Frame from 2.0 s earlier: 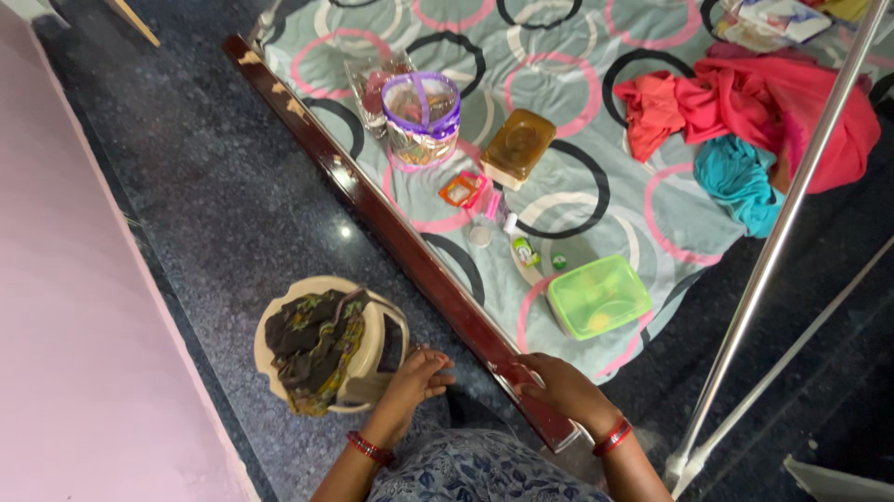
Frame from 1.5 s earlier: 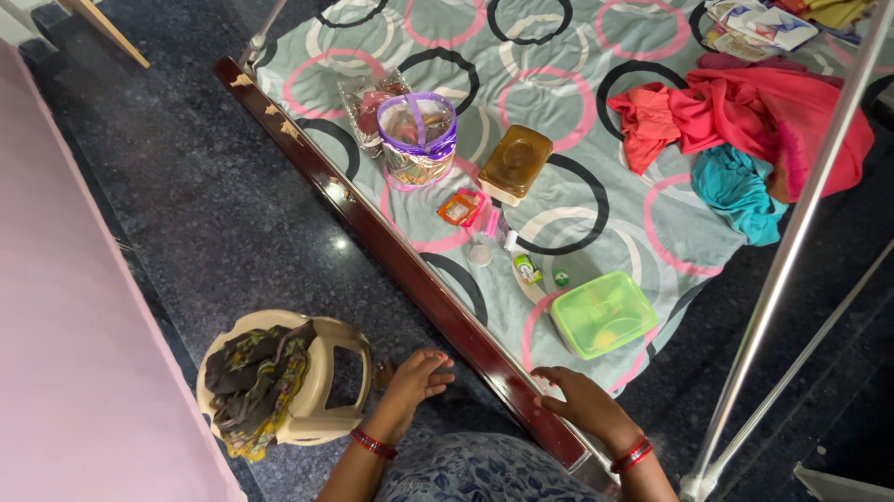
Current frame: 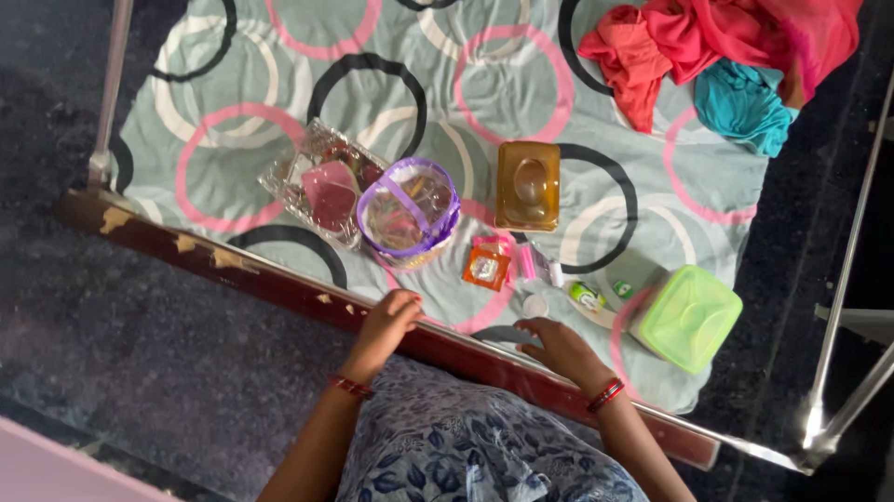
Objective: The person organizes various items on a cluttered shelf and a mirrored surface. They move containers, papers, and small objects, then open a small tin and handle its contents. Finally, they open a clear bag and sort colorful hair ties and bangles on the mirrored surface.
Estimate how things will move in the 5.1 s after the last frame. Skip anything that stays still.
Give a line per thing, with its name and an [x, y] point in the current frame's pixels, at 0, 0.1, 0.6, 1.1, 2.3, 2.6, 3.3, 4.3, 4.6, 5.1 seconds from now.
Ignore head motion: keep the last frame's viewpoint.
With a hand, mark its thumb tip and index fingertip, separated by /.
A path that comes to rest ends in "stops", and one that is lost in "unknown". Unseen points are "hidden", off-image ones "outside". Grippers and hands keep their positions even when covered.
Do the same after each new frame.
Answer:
clear round bag with purple trim: [408, 212] [408, 212] [408, 212] [452, 225] [432, 224] [426, 229] [422, 229] [454, 231] [465, 229] [475, 240]
left hand: [415, 303]/[420, 300] [400, 282]/[405, 279] [422, 251]/[424, 249] [477, 243]/[481, 244] [473, 248]/[477, 246] [472, 257]/[479, 255] [464, 258]/[466, 259] [426, 271]/[436, 266] [446, 262]/[444, 257] [426, 238]/[425, 236]
right hand: [521, 346]/[519, 325] [519, 325]/[517, 308] [519, 271]/[514, 257] [490, 264]/[495, 238] [476, 261]/[480, 245] [480, 257]/[478, 244] [471, 251]/[465, 263] [459, 269]/[470, 266] [451, 255]/[456, 259] [467, 269]/[464, 280]

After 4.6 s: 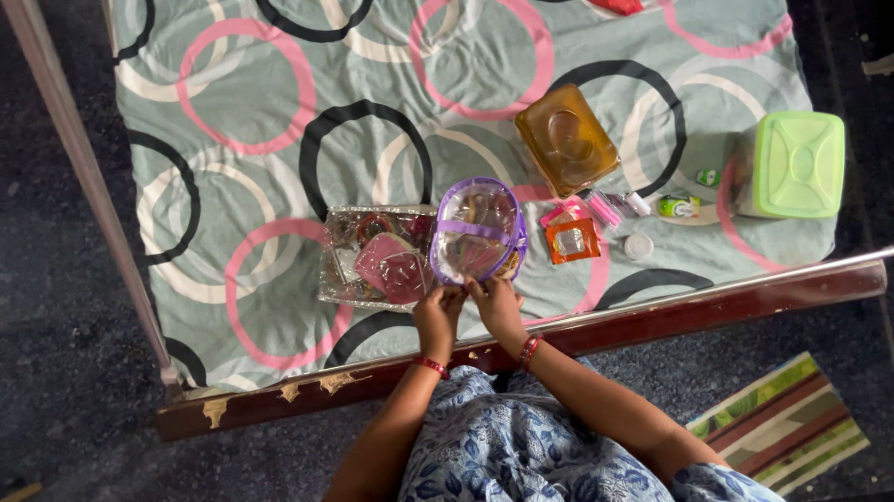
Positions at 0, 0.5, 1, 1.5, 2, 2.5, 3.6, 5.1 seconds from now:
clear round bag with purple trim: [478, 234] [488, 241] [470, 259] [459, 267] [462, 272] [463, 276] [444, 274] [452, 218]
left hand: [464, 293]/[460, 289] [436, 273]/[433, 272] [433, 206]/[435, 200] [426, 202]/[418, 196] [425, 211]/[418, 199] [441, 222]/[428, 217] [461, 222]/[460, 214] [428, 269]/[409, 251]
right hand: [467, 282]/[474, 283] [489, 289]/[490, 300] [480, 314]/[487, 331] [447, 212]/[447, 205] [442, 212]/[441, 209] [440, 210]/[447, 208] [484, 250]/[491, 257] [451, 259]/[441, 248]

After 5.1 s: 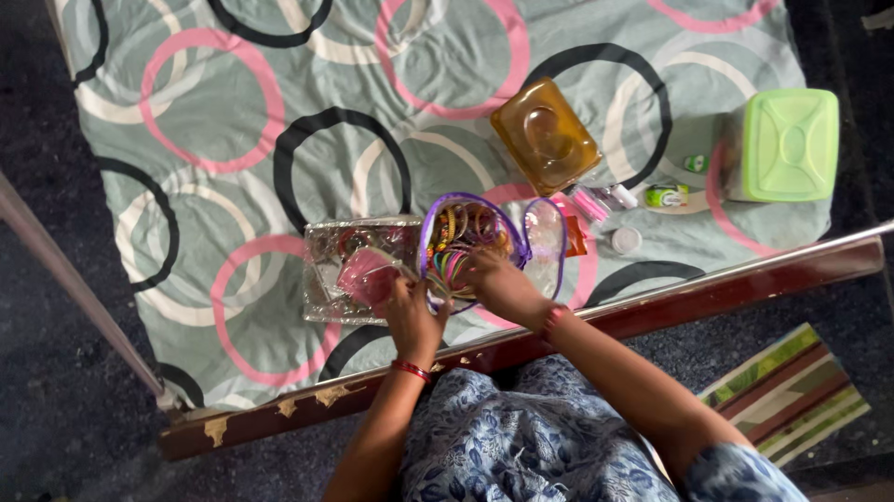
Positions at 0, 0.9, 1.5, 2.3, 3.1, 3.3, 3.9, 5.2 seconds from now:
bunch of bright multicolored bangles: [451, 266] [457, 268] [507, 237] [594, 262] [611, 256] stops
left hand: [451, 302]/[430, 286] [451, 303]/[432, 277] [439, 292]/[420, 262] [438, 280]/[428, 256] [441, 292]/[433, 273] [442, 294]/[435, 273] [445, 289]/[436, 268] [430, 249]/[431, 229]
right hand: [473, 289]/[462, 279] [469, 276]/[449, 264] [540, 254]/[540, 218] [588, 275]/[619, 264] [481, 251]/[484, 211] [473, 251]/[478, 201] [486, 237]/[484, 197] [495, 226]/[513, 179]

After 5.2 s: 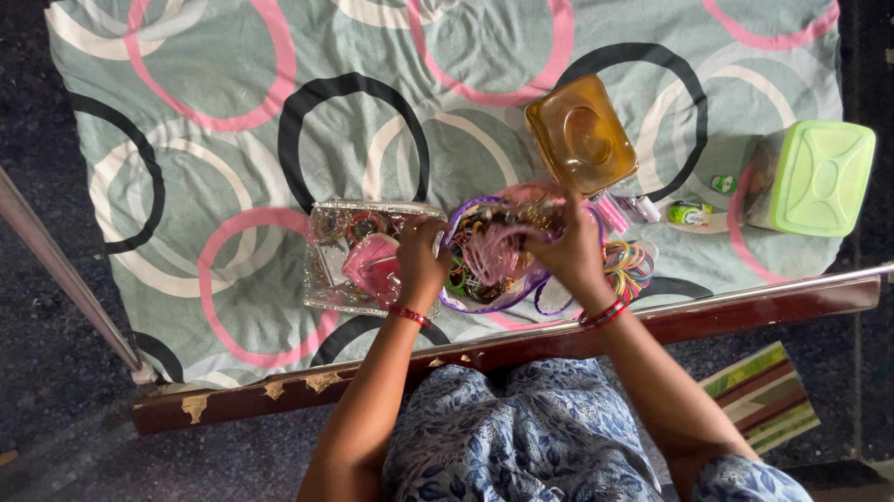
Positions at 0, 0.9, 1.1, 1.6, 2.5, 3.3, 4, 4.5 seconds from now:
clear round bag with purple trim: [489, 258] [488, 248] [488, 248] [480, 241] [481, 234] [485, 238] [484, 243] [478, 234]
bunch of pink, black and brown bangles: [508, 237] [480, 134] [470, 143] [425, 108] stops
bunch of teal, purple and gold bangles: [471, 228] [471, 228] [471, 228] [455, 213] [449, 232] [454, 214] [449, 83] [446, 59]
left hand: [445, 249]/[447, 228] [420, 256]/[417, 245] [419, 255]/[416, 241] [432, 263]/[409, 236] [426, 263]/[411, 233] [429, 262]/[413, 234] [428, 266]/[409, 238] [426, 260]/[434, 248]
right hand: [523, 237]/[549, 187] [490, 160]/[520, 137] [484, 169]/[509, 148] [460, 237]/[462, 216] [460, 222]/[466, 209] [471, 233]/[458, 210] [505, 118]/[512, 88] [481, 98]/[494, 75]

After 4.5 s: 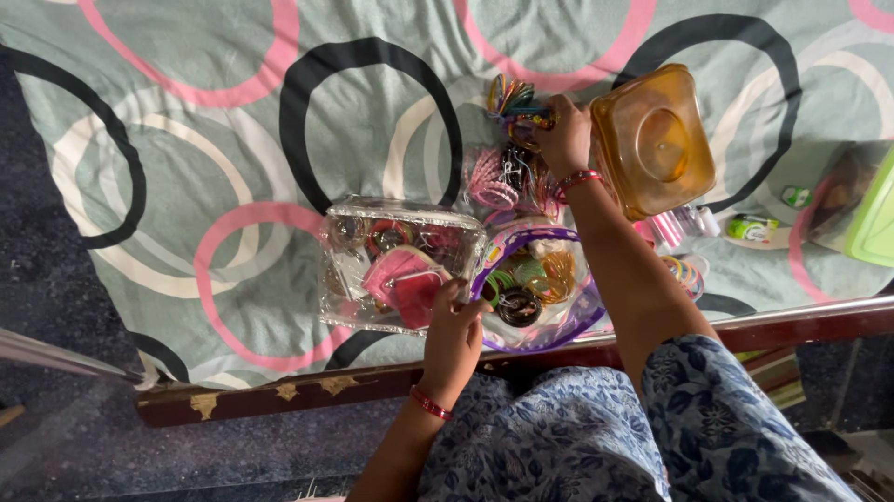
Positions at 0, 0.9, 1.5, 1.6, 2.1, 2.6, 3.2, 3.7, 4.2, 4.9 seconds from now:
bunch of teal, purple and gold bangles: [517, 109] [499, 125] stops
bunch of lime green and dark bangles: [510, 298] [495, 299] [494, 301] [495, 297] [568, 184] [541, 126] [543, 154] stops
left hand: [477, 315]/[486, 304] [465, 315]/[470, 270] [467, 312]/[468, 269] [467, 312]/[465, 269] [468, 313]/[460, 266] [469, 310]/[459, 265] [472, 309]/[468, 262] [474, 308]/[466, 260] [474, 307]/[464, 259] [505, 294]/[480, 238]
right hand: [532, 126]/[548, 101] [487, 283]/[470, 271] [491, 289]/[485, 276] [501, 289]/[488, 284] [570, 208]/[548, 173] [536, 155]/[527, 106] [522, 248]/[529, 219] [506, 234]/[525, 216] [519, 236]/[522, 220] [513, 276]/[510, 238]

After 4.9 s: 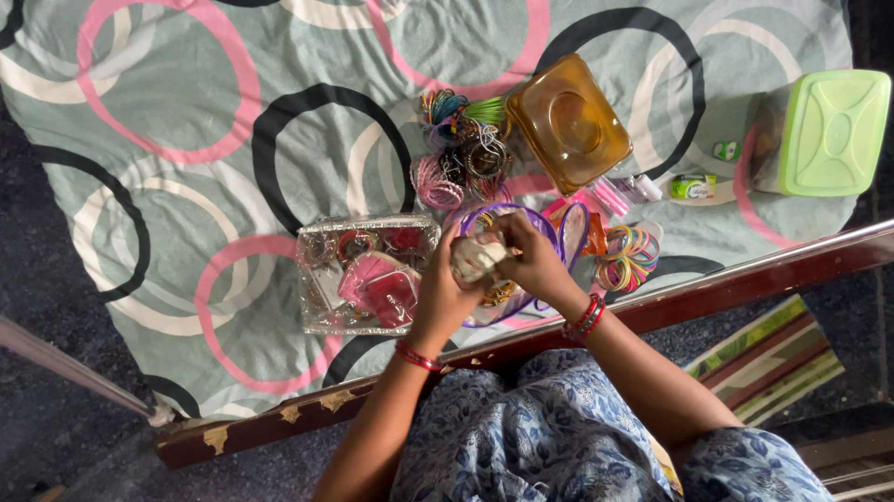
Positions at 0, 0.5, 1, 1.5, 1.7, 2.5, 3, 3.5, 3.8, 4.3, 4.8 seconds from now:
clear round bag with purple trim: [508, 268] [508, 268] [508, 268] [508, 268] [508, 268] [518, 249] [524, 249] [528, 257] [533, 256] [535, 253] [520, 252]
small white round bundle: [478, 258] [388, 201] [391, 194] [404, 161] stops
bunch of golden yellow bangles: hidden [525, 272] [527, 270] [469, 165] [443, 157] [407, 112] stops
bunch of glittery green and orange bangles: [487, 249] [487, 249] [487, 249] [487, 249] [487, 249] [501, 251] [498, 252] [541, 271] [556, 168] [545, 173] [537, 176]
left hand: [490, 278]/[461, 227] [387, 202]/[373, 198] [393, 196]/[359, 187] [391, 244]/[364, 222] [416, 270]/[399, 256] [487, 300]/[471, 255] [487, 297]/[470, 253] [477, 295]/[464, 252] [473, 297]/[463, 253] [470, 297]/[465, 251] [465, 294]/[457, 249]
right hand: [497, 263]/[491, 227] [526, 308]/[521, 286] [519, 300]/[518, 263] [465, 193]/[465, 151] [452, 175]/[450, 131] [490, 274]/[525, 229] [491, 272]/[516, 227] [543, 276]/[554, 216] [547, 203]/[555, 139] [549, 182]/[530, 153] [486, 258]/[466, 247]

